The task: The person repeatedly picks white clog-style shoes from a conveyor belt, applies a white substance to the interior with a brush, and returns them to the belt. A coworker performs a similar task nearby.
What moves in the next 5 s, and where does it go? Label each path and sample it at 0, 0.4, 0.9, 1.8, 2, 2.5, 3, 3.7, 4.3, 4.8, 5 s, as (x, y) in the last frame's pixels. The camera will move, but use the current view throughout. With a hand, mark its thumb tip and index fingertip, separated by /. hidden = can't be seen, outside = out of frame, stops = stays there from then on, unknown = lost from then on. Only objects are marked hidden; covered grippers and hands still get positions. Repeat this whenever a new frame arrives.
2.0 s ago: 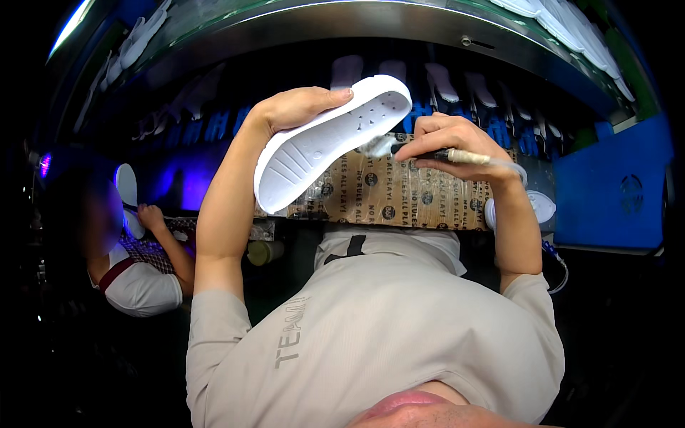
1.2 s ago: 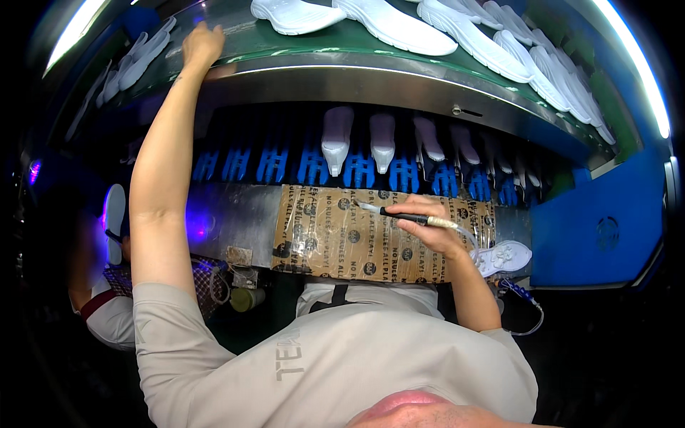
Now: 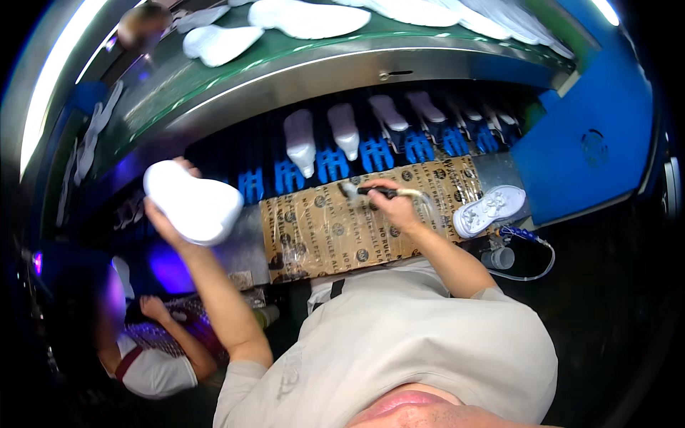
glue brush with hose: (379, 192) (357, 202) (323, 217) (337, 264) (335, 250) (352, 232) (358, 208) (365, 207) (369, 221) (367, 210) (369, 202)
white shoe sole: (193, 203) (315, 255) (308, 236) (286, 206) (297, 211) (288, 240) (268, 239) hidden hidden hidden hidden
white shoe sole: hidden hidden hidden hidden hidden hidden hidden hidden (69, 163) (103, 167) (202, 200)
left hand: (151, 199)/(169, 170) (271, 232)/(309, 217) (256, 215)/(287, 196) (258, 146)/(294, 154) (302, 149)/(309, 171) (304, 174)/(303, 197) (282, 180)/(285, 201) (116, 115)/(105, 125) (82, 170)/(70, 182) (85, 202)/(87, 187) (150, 224)/(159, 195)
right hand: (368, 195)/(362, 189) (348, 207)/(340, 198) (314, 235)/(300, 226) (333, 281)/(318, 274) (331, 265)/(313, 262) (347, 255)/(325, 252) (350, 223)/(334, 220) (361, 217)/(350, 206) (366, 227)/(357, 216) (363, 216)/(356, 206) (367, 206)/(362, 198)

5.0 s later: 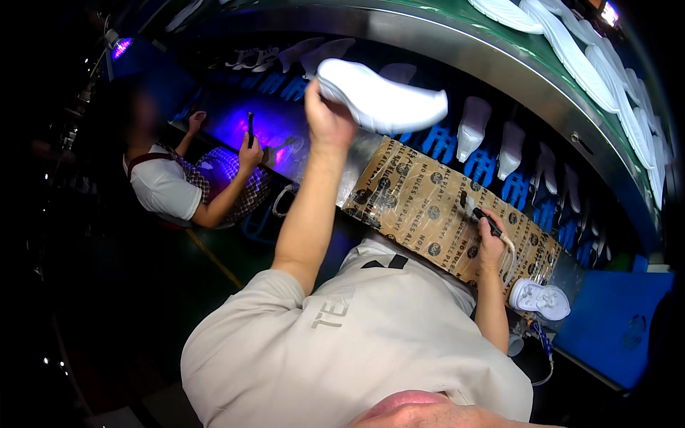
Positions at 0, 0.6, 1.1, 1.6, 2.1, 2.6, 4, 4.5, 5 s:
glue brush with hose: (484, 218) (458, 191) (427, 218) (428, 244) (437, 232) (466, 231) (455, 219) (456, 220) (459, 214)
white shoe sole: (380, 100) (415, 207) (408, 189) (404, 162) (427, 183) (409, 188) hidden hidden hidden
left hand: (316, 78)/(344, 64) (387, 165)/(430, 176) (385, 150)/(424, 156) (383, 115)/(430, 133) (461, 149)/(452, 164) (460, 167)/(436, 177) outside outside outside
right hand: (481, 220)/(482, 211) (443, 192)/(441, 178) (417, 218)/(412, 203) (414, 248)/(405, 237) (427, 241)/(420, 226) (454, 239)/(447, 222) (452, 227)/(453, 213) (450, 221)/(451, 207) (452, 215)/(452, 202)

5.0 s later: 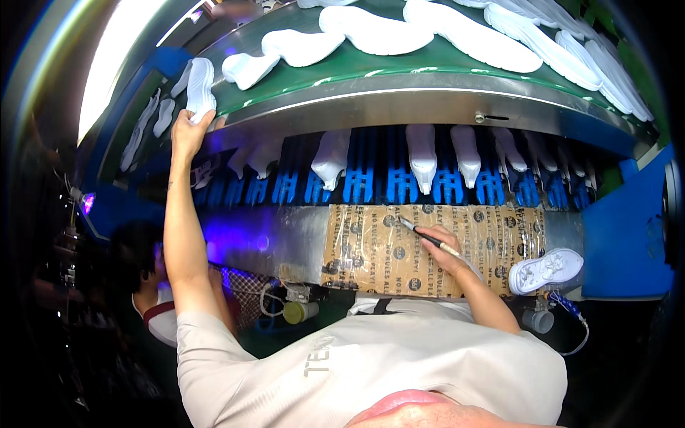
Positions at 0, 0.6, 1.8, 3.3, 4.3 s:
glue brush with hose: (430, 239) (449, 216) (366, 271) (393, 252) (425, 227)
white shoe sole: (200, 90) (293, 233) (341, 237) (342, 228) (320, 251)
left hand: (212, 113)/(196, 118) (244, 217)/(268, 193) (306, 214)/(345, 203) (362, 185)/(367, 199) (300, 258)/(325, 242)
right hand: (424, 242)/(418, 231) (446, 218)/(442, 209) (359, 273)/(343, 264) (386, 263)/(367, 254) (415, 233)/(409, 221)

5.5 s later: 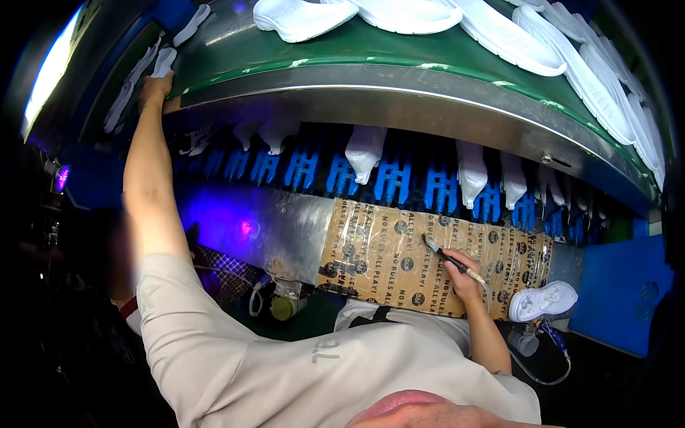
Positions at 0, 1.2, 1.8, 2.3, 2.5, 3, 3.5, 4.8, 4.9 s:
glue brush with hose: (454, 261) (421, 261) (385, 283) (395, 300) (398, 306) (405, 307) (424, 294) (443, 257) (442, 256)
white shoe sole: (163, 64) (366, 273) (359, 250) (336, 220) (353, 225) (362, 251) (340, 251) hidden hidden
left hand: (171, 72)/(145, 78) (327, 243)/(374, 240) (318, 215)/(363, 212) (291, 178)/(355, 183) (328, 165)/(384, 183) (400, 200)/(391, 211) (378, 206)/(363, 211) (215, 28)/(200, 28) (217, 26)/(206, 24)
right hand: (445, 266)/(444, 254) (410, 263)/(404, 250) (374, 289)/(364, 279) (379, 318)/(368, 307) (383, 323)/(370, 314) (390, 319)/(374, 311) (410, 297)/(392, 293) (436, 263)/(433, 248) (434, 260)/(431, 246)

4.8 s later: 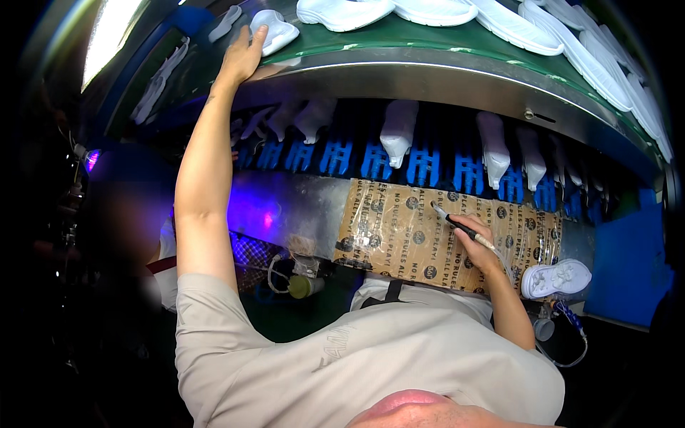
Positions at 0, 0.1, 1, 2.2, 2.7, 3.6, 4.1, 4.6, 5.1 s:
glue brush with hose: (462, 227) (462, 228) (460, 246) (462, 218) (431, 226) (390, 268) (404, 281) (402, 261) (416, 244)
white shoe sole: (225, 22) (225, 22) (204, 26) (260, 128) (380, 253) (356, 217) (349, 196) (380, 205) (361, 215)
left hand: (262, 27)/(245, 28) (264, 26)/(250, 25) (213, 44)/(207, 34) (219, 176)/(239, 148) (347, 224)/(387, 218) (321, 189)/(367, 181) (307, 151)/(369, 150) (398, 150)/(409, 172) (394, 171)/(393, 187)
right hand: (456, 232)/(453, 219) (454, 231)/(451, 218) (452, 250)/(451, 236) (458, 221)/(456, 211) (423, 228)/(419, 217) (380, 275)/(366, 265) (389, 290)/(376, 281) (400, 268)/(383, 261) (412, 255)/(394, 247)

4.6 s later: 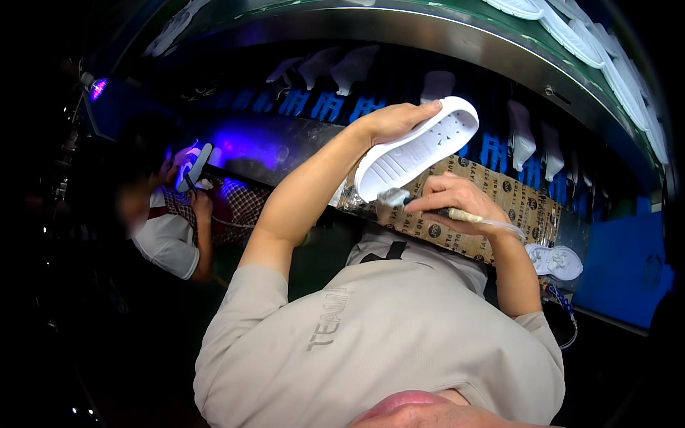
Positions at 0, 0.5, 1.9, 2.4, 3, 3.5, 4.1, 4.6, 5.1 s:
glue brush with hose: (430, 208) (447, 192) (417, 197) (432, 179) (456, 189) (464, 211) (474, 233) (467, 230) (457, 222)
white shoe sole: (415, 150) (392, 158) (397, 178) (396, 194) (360, 179) hidden hidden hidden hidden
left hand: (440, 103)/(439, 130) (431, 122)/(420, 142) (398, 135)/(424, 147) (393, 159)/(419, 169) (340, 179)/(369, 171) outside (326, 1)/(319, 1) (399, 107)/(404, 103) (440, 188)/(444, 181)
right hand: (426, 215)/(413, 204) (439, 204)/(426, 191) (404, 206)/(401, 193) (422, 184)/(422, 172) (448, 191)/(448, 179) (458, 212)/(459, 199) (472, 245)/(468, 229) (460, 248)/(460, 233) (446, 244)/(449, 228)

